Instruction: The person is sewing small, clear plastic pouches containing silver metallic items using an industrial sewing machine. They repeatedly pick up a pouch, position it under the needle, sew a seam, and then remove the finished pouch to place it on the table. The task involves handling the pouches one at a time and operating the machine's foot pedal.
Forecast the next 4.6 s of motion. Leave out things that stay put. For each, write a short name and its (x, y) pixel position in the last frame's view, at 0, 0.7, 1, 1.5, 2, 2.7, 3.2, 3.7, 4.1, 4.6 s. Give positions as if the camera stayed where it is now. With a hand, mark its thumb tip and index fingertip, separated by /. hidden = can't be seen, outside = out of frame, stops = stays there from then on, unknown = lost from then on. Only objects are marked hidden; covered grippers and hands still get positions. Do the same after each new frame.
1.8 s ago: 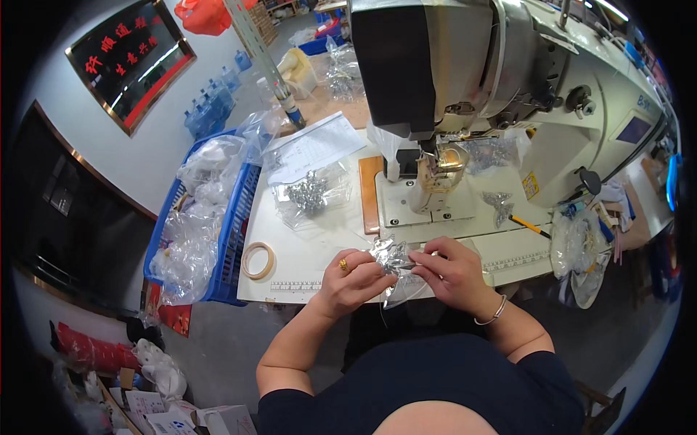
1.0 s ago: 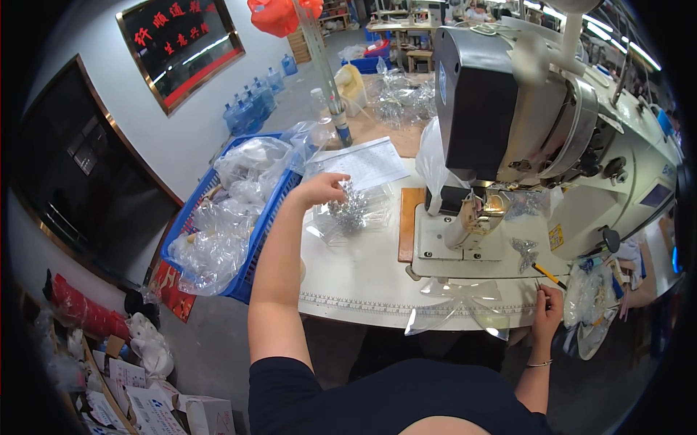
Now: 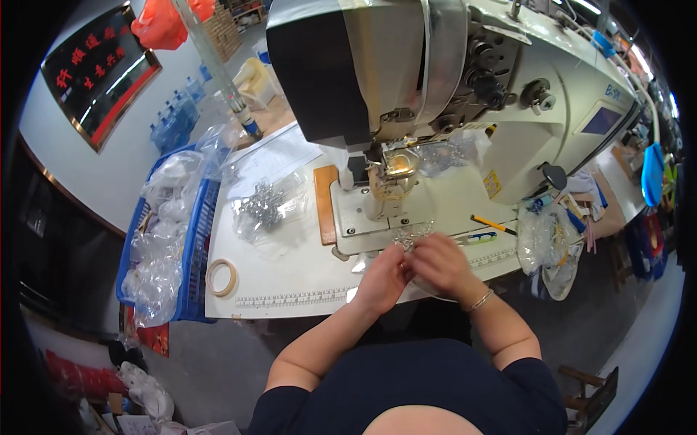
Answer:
silver rhinestone bow ornament: (409, 239) (448, 231) (467, 236) (481, 231) (433, 252) (401, 259) (399, 259) (399, 261) (399, 262) (402, 257)
clear plastic strap piece: (412, 276) (412, 276) (411, 272) (403, 288) (403, 280) (395, 285) (397, 284) (395, 288) (395, 289) (400, 282)
left hand: (396, 253)/(409, 241) (385, 273)/(385, 249) (392, 274)/(390, 254) (370, 302)/(378, 300) (367, 260)/(379, 241) (386, 266)/(386, 258) (387, 265)/(386, 257) (389, 265)/(385, 258) (389, 266)/(384, 260) (390, 260)/(374, 243)
right hand: (424, 258)/(417, 253) (453, 243)/(453, 233) (474, 248)/(474, 238) (487, 240)/(487, 231) (433, 254)/(437, 234) (406, 265)/(398, 249) (406, 261)/(398, 245) (405, 262)/(398, 247) (406, 263)/(398, 247) (403, 263)/(404, 244)

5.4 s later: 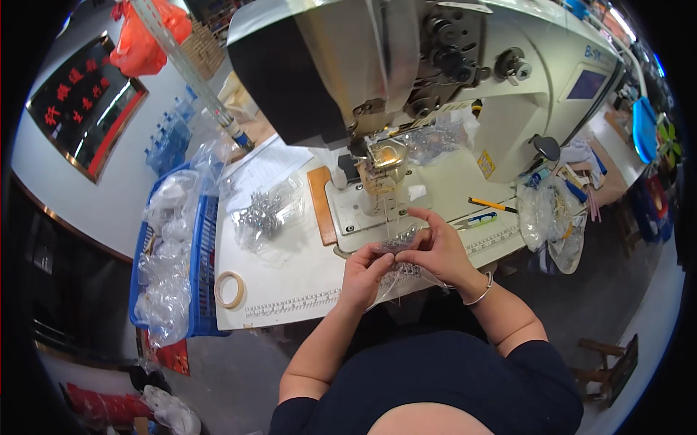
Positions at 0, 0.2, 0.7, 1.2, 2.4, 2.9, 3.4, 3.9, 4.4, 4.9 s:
silver rhinestone bow ornament: (400, 249) (398, 249) (398, 254) (369, 248) (375, 262) (381, 263) (383, 261) (386, 263) (383, 263) (389, 261)
clear plastic strap piece: (400, 268) (402, 266) (408, 273) (385, 264) (378, 277) (385, 278) (382, 279) (386, 279) (385, 278) (389, 273)
left hand: (389, 257)/(391, 246) (389, 255)/(389, 246) (393, 257)/(390, 247) (367, 250)/(363, 242) (369, 262)/(369, 248) (382, 267)/(381, 260) (385, 267)/(385, 259) (387, 267)/(389, 255) (386, 267)/(386, 254) (389, 268)/(384, 253)
right hand: (403, 257)/(408, 216) (401, 246)/(400, 227) (398, 239)/(398, 235) (406, 255)/(402, 244) (440, 208)/(440, 195) (401, 264)/(396, 235) (397, 262)/(397, 255) (401, 263)/(400, 252) (406, 237)/(408, 203) (398, 258)/(399, 236)

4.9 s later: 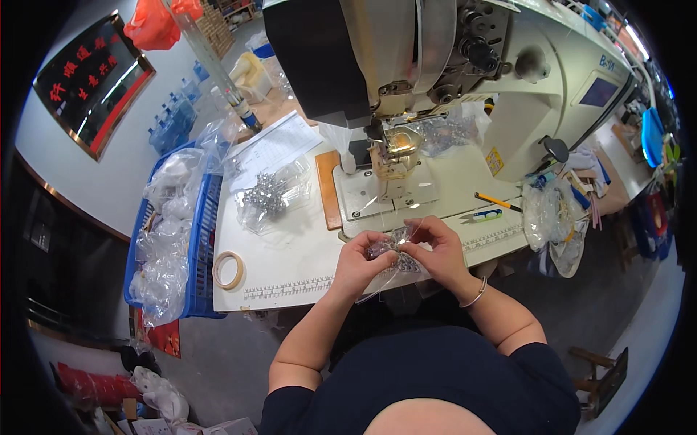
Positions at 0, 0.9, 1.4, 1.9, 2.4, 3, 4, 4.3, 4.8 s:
silver rhinestone bow ornament: (394, 249) (397, 262) (395, 259) (396, 257) (394, 254) (400, 198) (378, 156) stops
clear plastic strap piece: (395, 261) (404, 273) (400, 270) (400, 270) (395, 269) (401, 198) (368, 161) stops
left hand: (395, 256)/(389, 241) (394, 275)/(389, 253) (392, 270)/(386, 250) (395, 270)/(391, 255) (394, 264)/(393, 250) (398, 208)/(396, 188) (374, 146)/(373, 148) (373, 148)/(366, 146) (371, 147)/(365, 144)
right hand: (404, 247)/(407, 225) (406, 231)/(398, 228) (405, 235)/(399, 223) (401, 265)/(393, 243) (408, 255)/(411, 248) (416, 188)/(419, 189) (410, 145)/(409, 145) (407, 146)/(412, 147) (403, 143)/(406, 146)

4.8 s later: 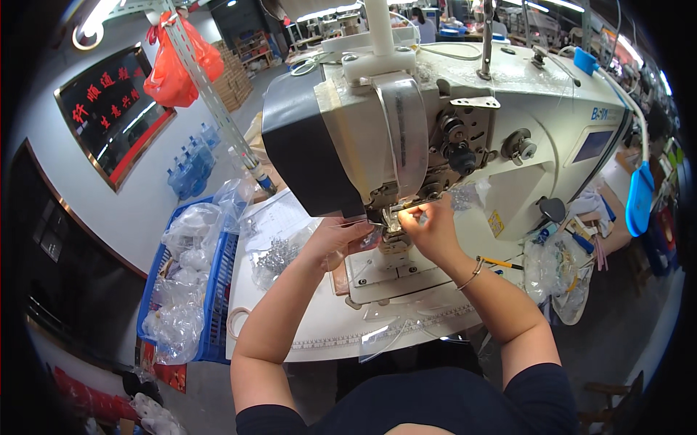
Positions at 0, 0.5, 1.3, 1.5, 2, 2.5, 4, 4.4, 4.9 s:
silver rhinestone bow ornament: (380, 233) (379, 254) (382, 316) (384, 315) (385, 325) (388, 326) (398, 317) stops
clear plastic strap piece: (370, 238) (380, 247) (387, 321) (388, 322) (389, 329) (388, 332) (396, 326) stops
green and blue thread snips: (487, 275) (487, 275) (425, 308) (414, 311) (443, 323) (416, 324) (404, 312) stops
left hand: (373, 224)/(368, 221) (371, 254)/(373, 247) (376, 326)/(378, 311) (377, 327)/(378, 312) (371, 338)/(383, 334) (377, 340)/(389, 335) (384, 334)/(397, 328) (386, 333)/(398, 323) (390, 331)/(401, 323)
right hand: (403, 217)/(406, 219) (408, 245)/(407, 238) (433, 313)/(430, 297) (412, 320)/(414, 304) (445, 327)/(453, 314) (415, 331)/(414, 298) (415, 320)/(415, 307) (420, 319)/(420, 307) (421, 317)/(421, 306)

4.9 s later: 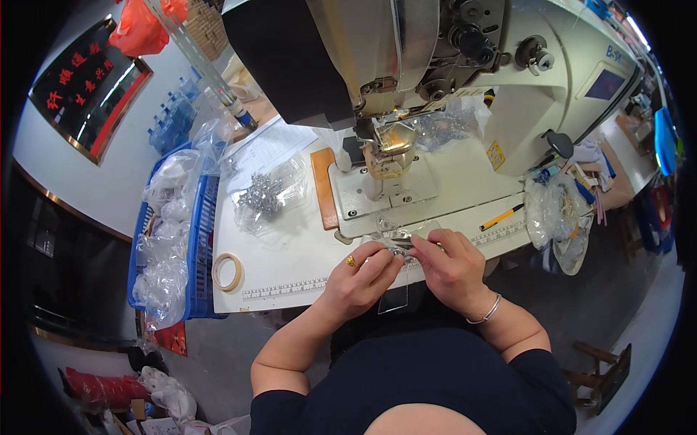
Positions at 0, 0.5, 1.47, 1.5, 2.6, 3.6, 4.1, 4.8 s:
silver rhinestone bow ornament: (396, 248) (397, 250) (398, 254) (397, 253) (373, 229) (357, 241) (363, 242) (369, 236)
clear plastic strap piece: (396, 260) (397, 260) (401, 259) (400, 258) (378, 245) (366, 247) stops
green and blue thread snips: (405, 244) (407, 247) (405, 251) (406, 250) (470, 213) stops
left hand: (385, 269)/(398, 259) (382, 271)/(396, 262) (387, 272)/(398, 267) (387, 272)/(398, 267) (372, 241)/(368, 219) (347, 252)/(340, 225) (354, 254)/(348, 229) (360, 242)/(366, 219)
right hand: (420, 252)/(420, 239) (422, 257)/(423, 242) (423, 257)/(422, 246) (423, 256)/(423, 245) (391, 241)/(392, 245) (413, 213)/(414, 195) (386, 235)/(384, 230) (372, 235)/(364, 211)

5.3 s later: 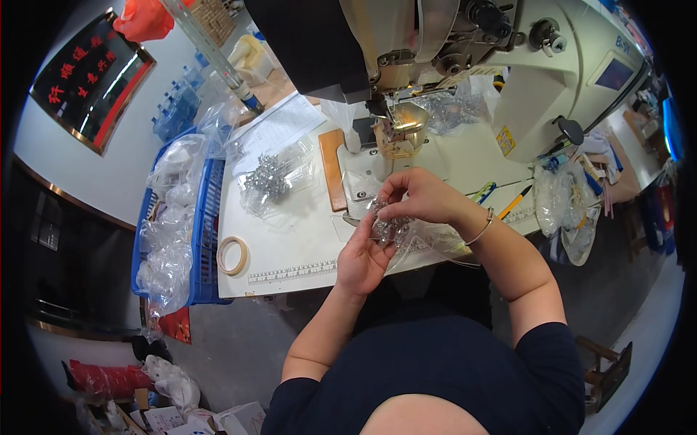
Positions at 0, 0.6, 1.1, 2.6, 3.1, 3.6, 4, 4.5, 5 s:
silver rhinestone bow ornament: (388, 225) (380, 224) (376, 222) (386, 230) (395, 236) (394, 235) (392, 245) (400, 242) (395, 250)
clear plastic strap piece: (393, 233) (388, 231) (391, 234) (395, 247) (403, 251) (400, 249) (399, 255) stops
left hand: (363, 219)/(382, 204) (384, 231)/(379, 208) (378, 231)/(373, 216) (383, 248)/(382, 229) (392, 250)/(393, 232) (390, 244)/(389, 228) (396, 250)/(393, 232) (383, 243)/(395, 231) (370, 238)/(392, 232)
right hand: (383, 217)/(384, 206) (381, 221)/(383, 205) (385, 226)/(380, 205) (406, 222)/(388, 205) (402, 239)/(377, 219) (395, 230)/(378, 216) (391, 234)/(400, 215) (395, 234)/(402, 204) (393, 232)/(404, 208)

